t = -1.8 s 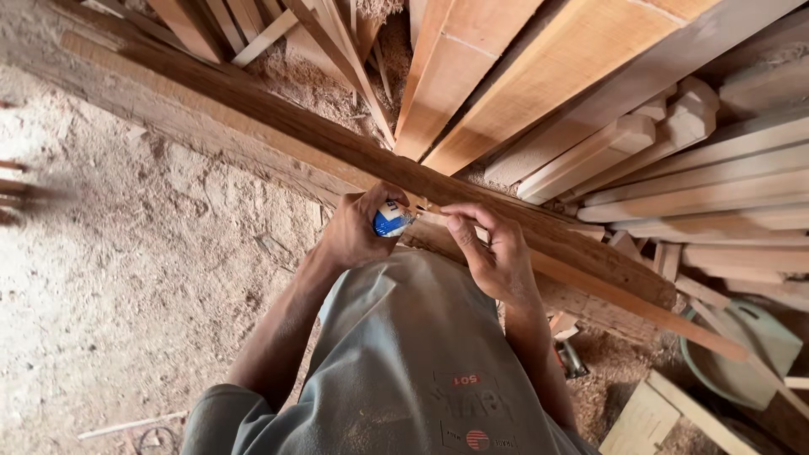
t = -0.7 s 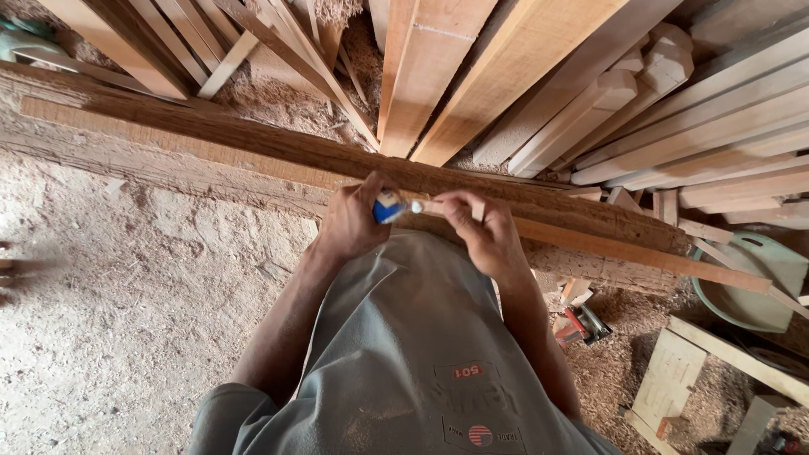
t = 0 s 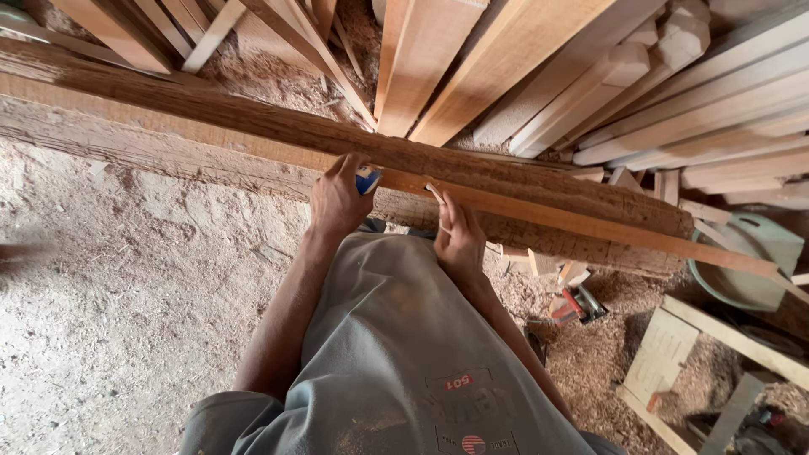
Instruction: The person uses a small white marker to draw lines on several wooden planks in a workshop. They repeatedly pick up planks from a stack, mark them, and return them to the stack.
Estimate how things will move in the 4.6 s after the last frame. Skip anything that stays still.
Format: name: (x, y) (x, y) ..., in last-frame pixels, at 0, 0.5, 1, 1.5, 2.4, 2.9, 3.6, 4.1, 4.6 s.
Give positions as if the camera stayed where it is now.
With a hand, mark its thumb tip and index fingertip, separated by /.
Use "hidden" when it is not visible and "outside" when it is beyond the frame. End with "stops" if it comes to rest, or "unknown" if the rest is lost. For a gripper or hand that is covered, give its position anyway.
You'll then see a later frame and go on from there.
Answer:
blue and white glue pouch: (367, 181) (364, 174) (359, 179) (347, 198) (367, 204) (363, 210) (329, 236) stops
small wooden applicator stick: (436, 193) (417, 230) (428, 188) (498, 210) (408, 214) (403, 221) (412, 217) (413, 230) (412, 218)
long wooden plank: (404, 182) (407, 181) (399, 171) (397, 195) (400, 194) (400, 194) (381, 229) stops
left hand: (373, 179)/(364, 161) (370, 173)/(360, 159) (368, 166)/(358, 153) (358, 196)/(355, 167) (378, 207)/(378, 198) (371, 212)/(371, 202) (340, 238)/(331, 197) (338, 243)/(329, 205) (341, 239)/(334, 204)
right hand: (442, 211)/(445, 196) (419, 224)/(433, 187) (434, 215)/(440, 180) (488, 218)/(487, 213) (425, 216)/(419, 219) (417, 220)/(412, 222) (425, 217)/(427, 230) (416, 236)/(414, 233) (424, 221)/(412, 214)

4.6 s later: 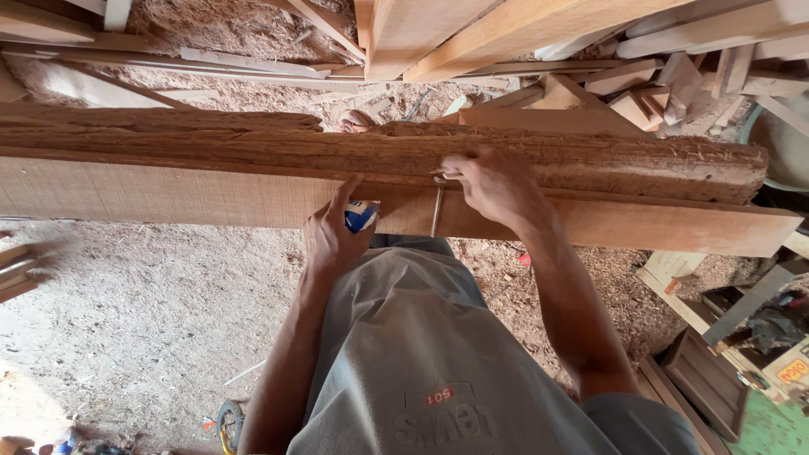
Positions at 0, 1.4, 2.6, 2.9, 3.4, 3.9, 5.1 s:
blue and white glue pouch: (360, 216) (357, 207) (422, 150) (423, 96) (388, 52) outside (255, 22)
small wooden applicator stick: (449, 176) (439, 198) hidden hidden outside hidden hidden
long wooden plank: (417, 209) (414, 203) (432, 134) (465, 73) (446, 2) outside outside
left hand: (373, 211)/(357, 175) (371, 202)/(356, 167) (432, 154)/(433, 101) (424, 89)/(483, 57) (379, 46)/outside outside (284, 22)/outside
right hand: (464, 178)/(448, 170) (446, 183)/(447, 187) (772, 171)/(750, 166) (774, 183)/(756, 152) outside unknown

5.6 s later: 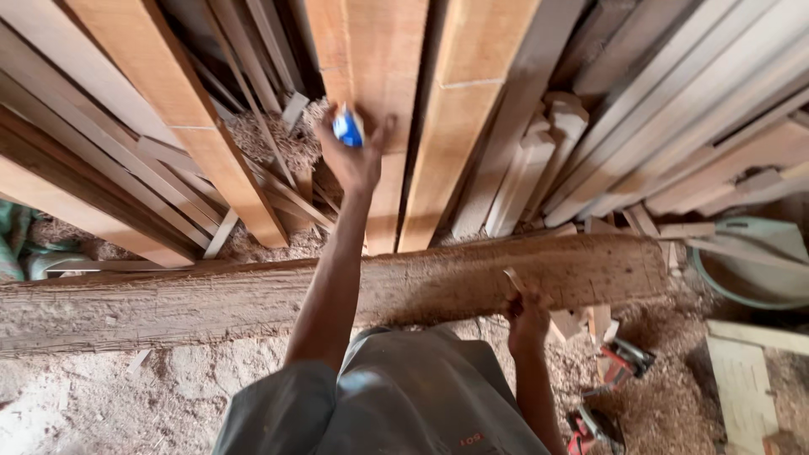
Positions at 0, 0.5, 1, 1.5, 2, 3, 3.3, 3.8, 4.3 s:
blue and white glue pouch: (346, 128) (334, 138) (336, 150) (330, 214) (358, 216) (417, 267) (380, 291) (379, 278) (377, 261)
small wooden applicator stick: (516, 281) (451, 192) (385, 80) (429, 111) (601, 102) (669, 310) (604, 315) (474, 250) (455, 235)
long wooden plank: (386, 70) (382, 81) (373, 62) (343, 61) (489, 77) (470, 267) (445, 288) (432, 283) (427, 274)
left hand: (389, 115)/(333, 106) (356, 121)/(324, 109) (361, 156)/(341, 113) (360, 200)/(348, 194) (395, 211)/(371, 202) (428, 268)/(414, 253) (395, 289)/(384, 270) (394, 281)/(386, 265) (402, 257)/(377, 252)
right hand: (531, 284)/(518, 290) (470, 192)/(450, 191) (408, 64)/(406, 53) (447, 119)/(431, 109) (594, 75)/(575, 63) (683, 320)/(668, 304) (612, 321)/(593, 308) (485, 244)/(478, 243) (464, 226)/(462, 223)

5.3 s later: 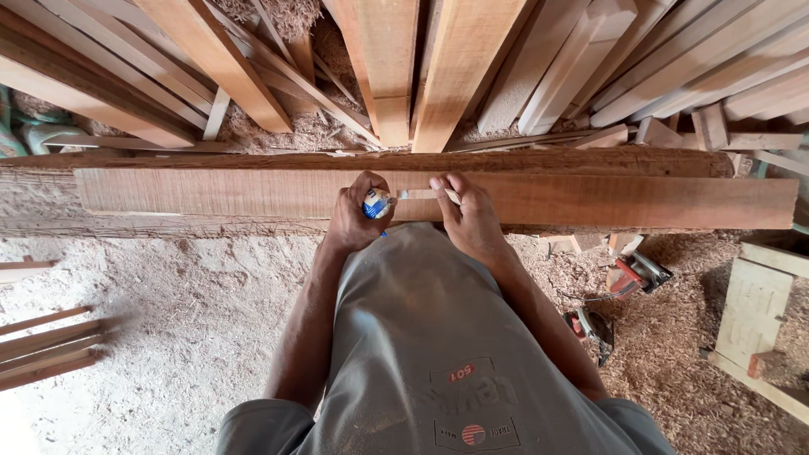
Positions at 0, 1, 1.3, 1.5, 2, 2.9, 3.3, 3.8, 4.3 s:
blue and white glue pouch: (377, 203) (370, 213) (379, 234) (382, 244) (382, 244) (379, 232) (368, 207) (398, 213) (404, 227)
small wooden applicator stick: (422, 193) (469, 181) (461, 191) (462, 195) (459, 215) (464, 188) (475, 174) (443, 209) (443, 220)
long wooden plank: (436, 198) (439, 209) (437, 222) (434, 228) (437, 229) (430, 219) (429, 201) (442, 186) (442, 186)
left hand: (394, 201)/(383, 191) (381, 214)/(373, 196) (392, 252)/(368, 190) (397, 255)/(374, 203) (395, 251)/(374, 203) (391, 240)/(370, 190) (384, 220)/(367, 170) (409, 217)/(415, 176) (412, 230)/(421, 189)
right hand: (433, 184)/(438, 188) (485, 171)/(483, 183) (472, 183)/(477, 182) (473, 190)/(475, 187) (472, 225)/(457, 204) (475, 175)/(467, 182) (495, 159)/(490, 174) (464, 194)/(451, 206) (467, 208)/(453, 217)

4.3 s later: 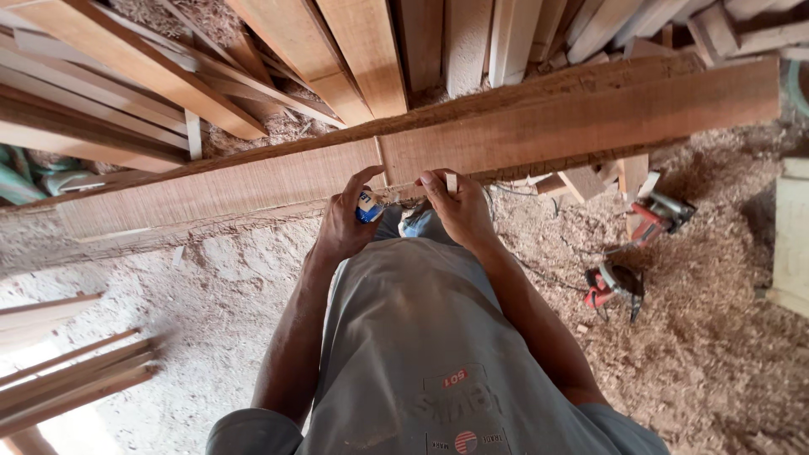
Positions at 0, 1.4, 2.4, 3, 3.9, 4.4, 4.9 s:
blue and white glue pouch: (369, 207) (347, 181) (299, 131) (296, 125) (292, 125) stops
small wooden applicator stick: (407, 193) (447, 205) (411, 152) (385, 182) (379, 174) (392, 147) (376, 169)
long wooden plank: (402, 157) (406, 153) (388, 136) (384, 130) (379, 129) stops
left hand: (379, 209)/(378, 166) (357, 190)/(343, 153) (327, 164)/(337, 116) (326, 158)/(335, 128) (321, 157)/(329, 125) (323, 155)/(322, 128) (323, 153)/(331, 115)
right hand: (425, 176)/(419, 189) (462, 216)/(444, 219) (423, 149)/(418, 142) (389, 165)/(401, 133) (386, 169)/(396, 126) (390, 160)/(396, 132) (384, 169)/(394, 125)

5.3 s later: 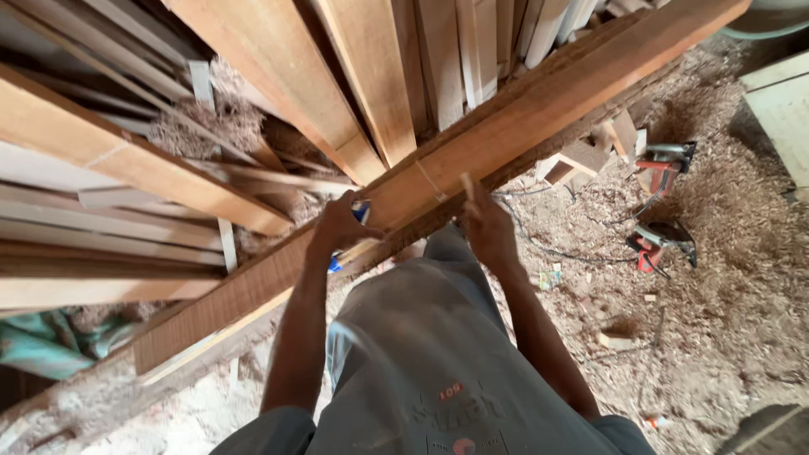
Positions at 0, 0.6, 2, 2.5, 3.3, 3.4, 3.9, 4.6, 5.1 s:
blue and white glue pouch: (358, 214) (446, 211) (569, 106) (533, 144) (565, 222) (559, 227) (536, 228) (521, 180) (496, 155)
small wooden applicator stick: (469, 188) (468, 185) (574, 62) (536, 100) hidden hidden hidden (525, 137) (498, 108)
long wooden plank: (417, 185) (417, 194) (98, 23) outside outside stops
long wooden plank: (297, 82) (297, 82) (297, 82) (297, 82) outside outside (232, 46) (103, 264) (205, 294)
left hand: (388, 239)/(367, 201) (466, 209)/(447, 181) (203, 16)/outside (90, 143)/outside outside outside (274, 55)/(169, 36) (62, 241)/(12, 279) (30, 376)/(59, 352)
right hand: (466, 207)/(468, 195) (474, 194)/(459, 192) (582, 77)/(552, 78) (548, 119)/(524, 118) (581, 202)/(563, 192) (574, 209)/(557, 199) (554, 209)/(535, 201) (542, 154)/(515, 161) (513, 126)/(488, 129)

